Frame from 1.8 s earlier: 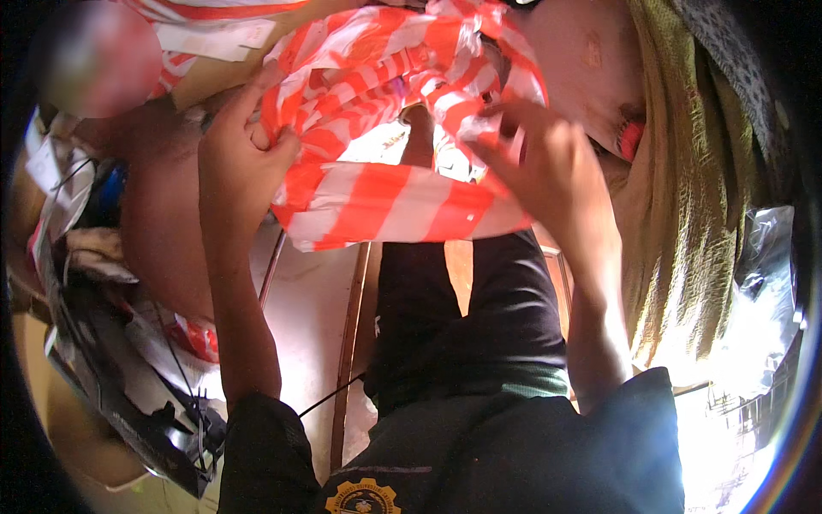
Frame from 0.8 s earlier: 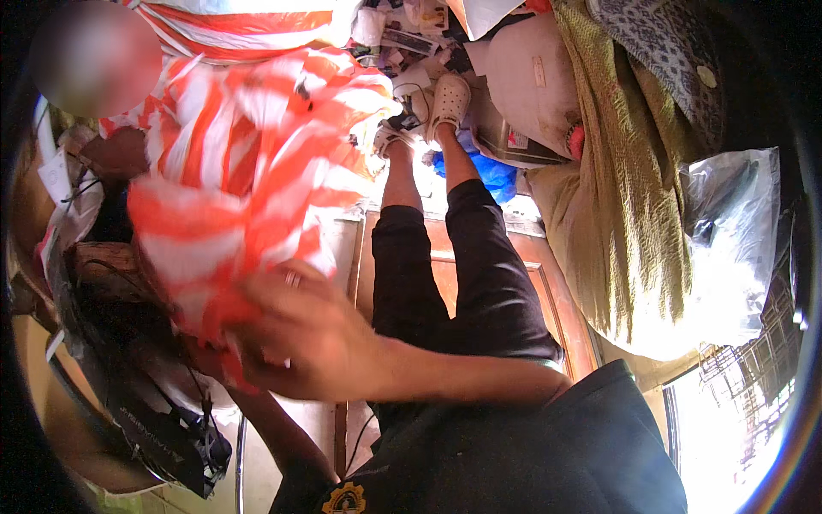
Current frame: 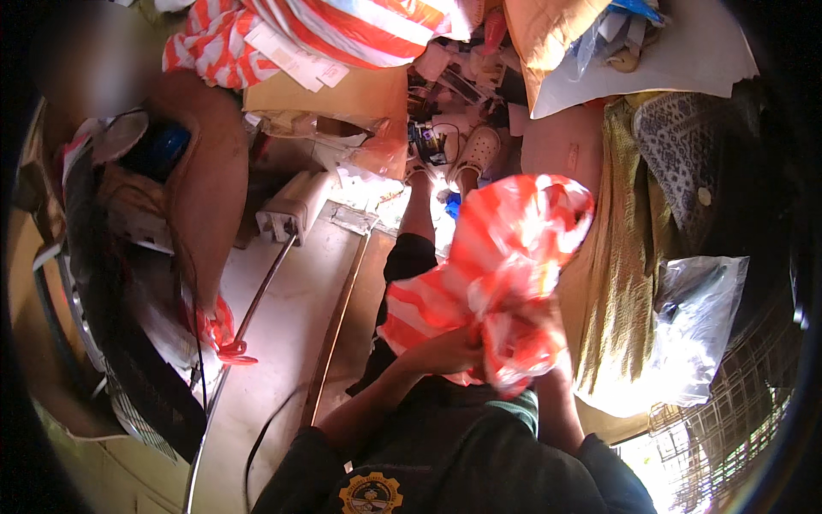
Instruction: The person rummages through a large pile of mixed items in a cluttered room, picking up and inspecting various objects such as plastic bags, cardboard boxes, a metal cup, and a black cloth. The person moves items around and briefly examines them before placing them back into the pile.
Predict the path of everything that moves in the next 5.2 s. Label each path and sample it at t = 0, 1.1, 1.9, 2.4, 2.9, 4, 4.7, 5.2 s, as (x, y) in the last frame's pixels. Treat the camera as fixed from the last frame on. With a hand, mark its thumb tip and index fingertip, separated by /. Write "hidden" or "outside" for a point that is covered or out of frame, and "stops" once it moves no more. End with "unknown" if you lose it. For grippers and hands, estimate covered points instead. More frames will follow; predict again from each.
red and white striped empty plastic bag: (498, 283) (599, 40) (626, 21) stops
glass bottle with white label: hidden hidden (447, 130) (454, 125) (444, 180) (622, 120) hidden hidden
left hand: (491, 359)/(504, 329) (264, 398)/(275, 388) (442, 175)/(447, 172) (449, 137)/(446, 114) (422, 165)/(447, 170) (634, 97)/(620, 100) (402, 224)/(406, 204) (395, 302)/(398, 289)
right hand: (507, 298)/(525, 257) outside (480, 180)/(491, 161) (470, 165)/(479, 151) (482, 160)/(475, 139) (523, 213)/(495, 206) (766, 376)/(775, 292) (630, 419)/(688, 301)

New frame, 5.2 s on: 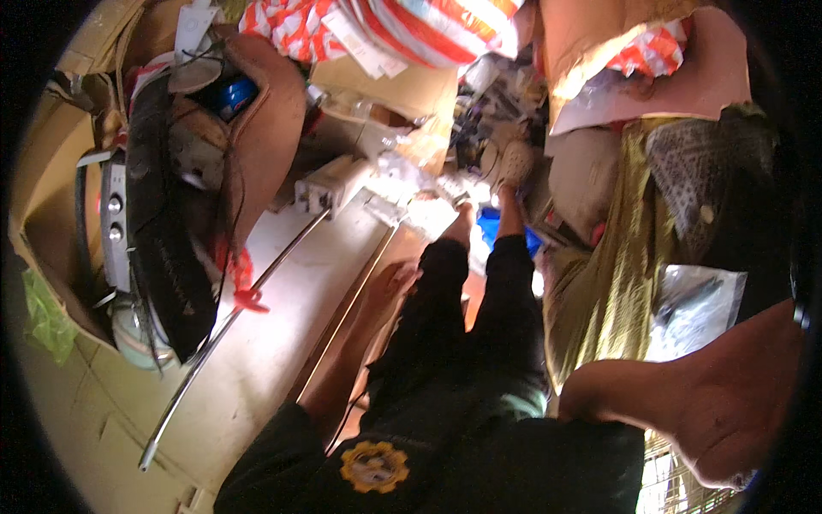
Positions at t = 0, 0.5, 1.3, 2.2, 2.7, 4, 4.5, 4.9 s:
black power adapter with cord: hidden hidden (482, 194) (149, 486) outside hidden (64, 425) hidden
left hand: (417, 278)/(421, 268) (458, 226)/(459, 219) (481, 205)/(471, 177) (161, 372)/(153, 372) (158, 350)/(145, 345) unknown
right hand: (600, 278)/(636, 188) (585, 197)/(578, 170) (505, 244)/(506, 242) unknown

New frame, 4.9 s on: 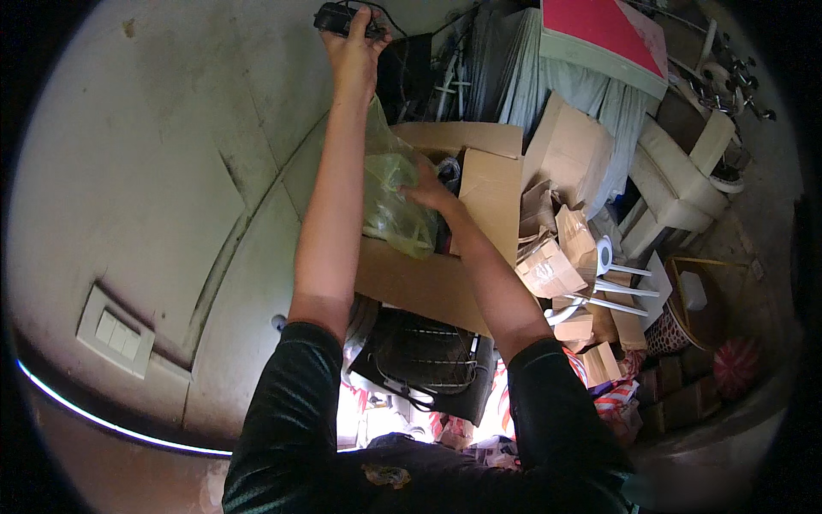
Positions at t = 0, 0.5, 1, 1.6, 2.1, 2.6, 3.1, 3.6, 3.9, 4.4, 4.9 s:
black power adapter with cord: (344, 19) (410, 161) hidden hidden hidden hidden hidden hidden hidden hidden hidden
translucent green plastic bag: (392, 190) (398, 201) (405, 206) (407, 199) stops
flattened white carton: (494, 393) (494, 393) (494, 393) (494, 393) (494, 393) (494, 393) (494, 393) (494, 393) (494, 393) (464, 404) (446, 497)
left hand: (365, 17)/(355, 16) (396, 175)/(415, 153) (468, 143)/(471, 127) (381, 172)/(383, 159) (516, 391)/(531, 366) (564, 469)/(588, 446) (510, 486)/(521, 484) (484, 482)/(484, 473) (471, 440)/(471, 434) (463, 417)/(459, 412) (394, 479)/(391, 479)
right hand: (402, 182)/(408, 164) (439, 174)/(442, 165) (446, 180)/(446, 176) (466, 165)/(468, 153) outside outside outside (485, 485)/(477, 478) (458, 508)/(455, 506) (443, 505)/(440, 505) (449, 493)/(447, 498)

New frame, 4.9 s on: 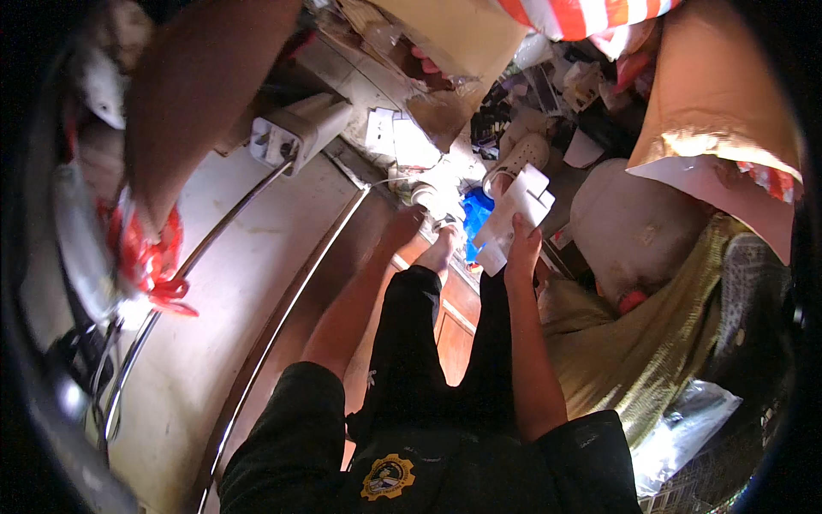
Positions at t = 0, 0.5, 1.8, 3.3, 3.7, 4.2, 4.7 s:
flattened white carton: (512, 218) (477, 190) (472, 189) (770, 219) stops
large brown paper sack: (713, 128) (713, 128) (713, 128) (710, 94) (708, 58) hidden (716, 124)
colorful printed wrapper: hidden hidden (408, 178) hidden (732, 76) stops
left hand: (422, 216)/(422, 214) (420, 191)/(417, 177) (405, 186)/(396, 173) unknown
right hand: (513, 213)/(518, 214) (501, 193)/(505, 193) (486, 192)/(490, 188) (770, 215)/(757, 210) (772, 204)/(760, 204) unknown

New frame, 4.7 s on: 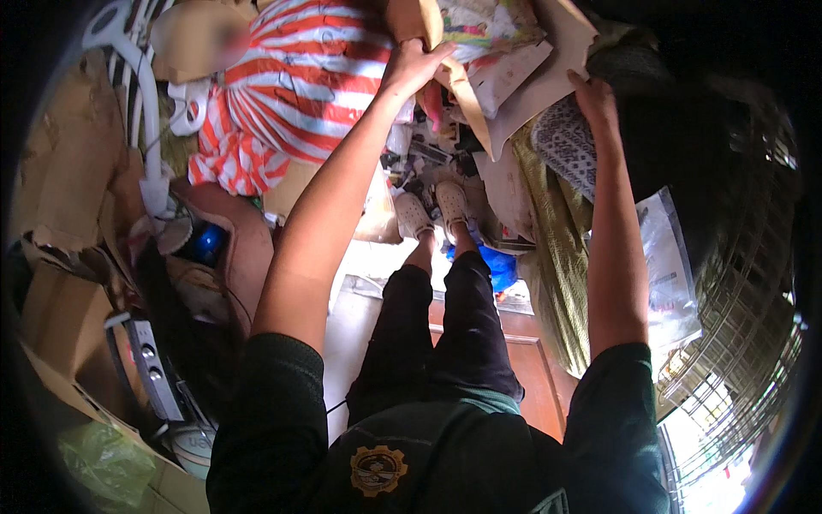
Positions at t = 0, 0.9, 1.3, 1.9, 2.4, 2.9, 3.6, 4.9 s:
large brown paper sack: (495, 71) (493, 94) stops
bunch of white cardboard scraps: (368, 261) (368, 261) (368, 261) (367, 247) (376, 253) (405, 217) (421, 201) (412, 230)
left hand: (459, 46)/(445, 57) (386, 272)/(386, 274) (398, 265)/(385, 261) (388, 257)/(379, 249) (398, 231)/(393, 224) (416, 234)/(408, 225) (426, 205)/(409, 194) (416, 256)/(415, 245)
right hand: (567, 71)/(579, 85) (436, 265)/(438, 257) (435, 268)/(436, 261) (437, 267)/(441, 263) (439, 269)/(441, 262) (436, 267)/(438, 261) (438, 261)/(444, 255) (486, 211)/(484, 206)

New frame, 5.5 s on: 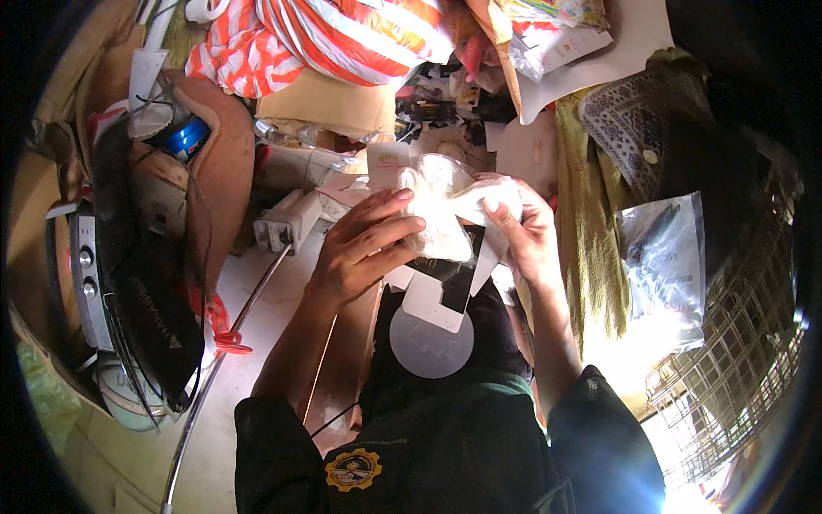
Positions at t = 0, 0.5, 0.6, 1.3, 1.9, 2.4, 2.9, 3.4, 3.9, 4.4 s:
bunch of white cardboard scraps: (430, 257) (401, 249) (405, 249) (470, 248) (517, 350) (380, 73) (495, 64) (548, 79) outside (545, 27)
white plastic packet: (488, 199) (601, 185) (617, 186) (723, 243) (634, 398) (606, 451) (636, 390) (644, 380) stops
left hand: (409, 253)/(413, 246) (378, 254)/(389, 245) (383, 249)/(394, 242) (459, 276)/(455, 243) (552, 437)/(577, 379) (369, 13)/outside (505, 31)/(499, 39) (557, 81)/(568, 94) outside (433, 184)/(444, 198)
right hand: (488, 204)/(483, 187) (618, 172)/(604, 158) (629, 177)/(618, 161) (676, 230)/(652, 177) (613, 359)/(599, 312) (604, 407)/(607, 400) (614, 383)/(613, 373) (499, 349)/(493, 346) (541, 350)/(527, 350) (522, 254)/(504, 266)

